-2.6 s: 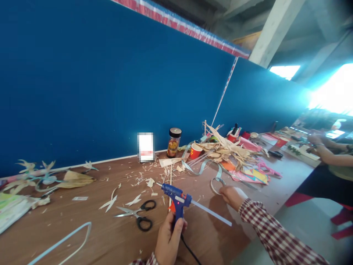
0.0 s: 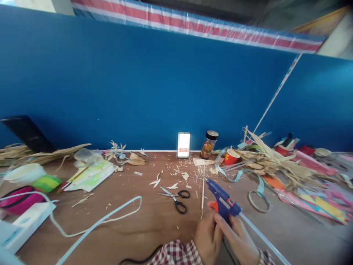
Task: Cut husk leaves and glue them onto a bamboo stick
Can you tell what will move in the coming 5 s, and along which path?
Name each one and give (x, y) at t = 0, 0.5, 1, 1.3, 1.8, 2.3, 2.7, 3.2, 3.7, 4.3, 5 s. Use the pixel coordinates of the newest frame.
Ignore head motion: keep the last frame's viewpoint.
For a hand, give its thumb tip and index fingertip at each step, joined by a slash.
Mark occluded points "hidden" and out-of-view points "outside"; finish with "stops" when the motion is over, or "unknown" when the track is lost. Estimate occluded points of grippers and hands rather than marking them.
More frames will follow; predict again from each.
blue hot glue gun: (223, 200) (220, 198) (253, 197) (267, 197) (263, 200) (260, 198) stops
small pale husk piece: (185, 176) (185, 176) (185, 176) (185, 176) (185, 176) (185, 176) (185, 176) (185, 176) (185, 176) (187, 179) (200, 218)
left hand: (223, 220)/(228, 213) (224, 224)/(222, 209) (202, 218)/(206, 208) (198, 214)/(200, 202) (210, 242)/(217, 232) (208, 239)/(216, 230) (209, 237)/(212, 225) (208, 236)/(211, 226) (208, 235)/(211, 225) (185, 200)/(184, 191) (202, 221)/(201, 243)
right hand: (218, 216)/(215, 202) (221, 221)/(215, 210) unknown

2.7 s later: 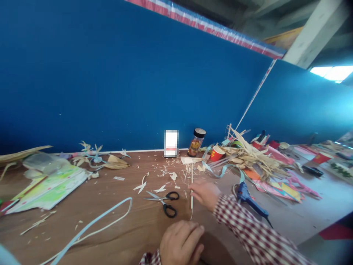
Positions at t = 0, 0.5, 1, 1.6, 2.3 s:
small pale husk piece: (173, 176) (173, 176) (173, 176) (175, 180) (191, 222)
left hand: (201, 242)/(203, 228) (200, 241)/(201, 229) (200, 240)/(201, 228) (174, 205)/(173, 195) (194, 227)/(193, 251)
right hand: (193, 193)/(190, 190) (181, 180)/(181, 179) (180, 173)/(178, 174) (176, 179)/(177, 177) (197, 225)/(193, 216)

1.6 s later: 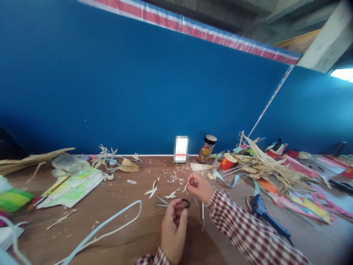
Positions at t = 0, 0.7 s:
small pale husk piece: (186, 187) (204, 234)
left hand: (186, 213)/(185, 202) (209, 239)/outside
right hand: (187, 186)/(188, 184) (211, 237)/(207, 227)

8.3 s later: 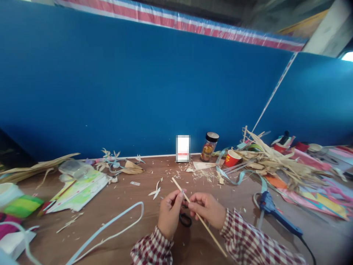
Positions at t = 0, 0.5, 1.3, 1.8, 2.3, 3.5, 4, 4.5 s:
thin bamboo stick: (198, 216) (191, 207) (191, 207) (193, 209) (191, 211) (192, 207) (193, 210) (193, 212)
left hand: (183, 193)/(186, 191) (184, 198)/(190, 195) (181, 196)/(188, 196) (187, 202)/(190, 201) (186, 202)/(189, 202) (182, 196)/(190, 195) (185, 202)/(192, 199) (188, 204)/(192, 207)
right hand: (188, 203)/(188, 207) (192, 207)/(190, 216) (192, 206)/(187, 213) (195, 208)/(194, 216) (193, 209)/(193, 217) (193, 204)/(190, 218) (194, 209)/(192, 219) (193, 210)/(193, 224)

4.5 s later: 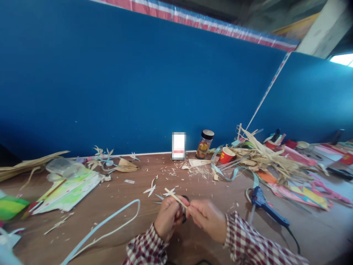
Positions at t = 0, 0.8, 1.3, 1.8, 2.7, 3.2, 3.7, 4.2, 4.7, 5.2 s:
thin bamboo stick: (188, 208) (191, 205) (190, 209) (216, 201) (208, 224) (205, 228) (201, 226) (193, 217) (190, 215) (187, 215)
left hand: (183, 200)/(187, 203) (185, 198)/(188, 209) (184, 201)/(182, 212) (184, 194)/(187, 200) (197, 203)/(198, 197) (188, 205)/(194, 201) (188, 202)/(193, 200) (182, 200)/(188, 198) (181, 200)/(186, 196) (178, 202)/(182, 202)
right hand: (188, 207)/(188, 219) (193, 204)/(194, 214) (191, 209)/(193, 218) (212, 192)/(207, 203) (203, 207)/(199, 215) (196, 212)/(189, 221) (193, 211)/(186, 223) (189, 208)/(184, 222) (186, 207)/(184, 222) (184, 210)/(184, 227)

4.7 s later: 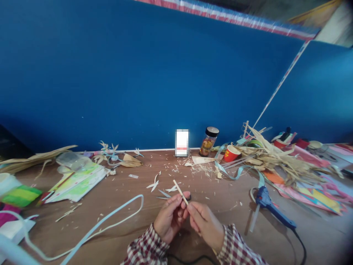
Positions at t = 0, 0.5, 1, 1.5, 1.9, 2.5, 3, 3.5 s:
thin bamboo stick: (192, 212) (189, 212) (195, 218) (194, 214) (201, 218) (203, 213) (214, 184) (205, 206)
left hand: (183, 197)/(188, 193) (181, 198)/(184, 199) (183, 199)/(189, 195) (185, 199)/(190, 203) (186, 200)/(190, 203) (185, 203)/(193, 195) (187, 206)/(188, 191) (194, 212)/(198, 216)
right hand: (188, 203)/(186, 218) (186, 206)/(186, 223) (190, 205)/(187, 221) (191, 207)/(190, 222) (194, 203)/(191, 218) (187, 199)/(188, 203) (206, 181)/(205, 181) (196, 184)/(187, 189)

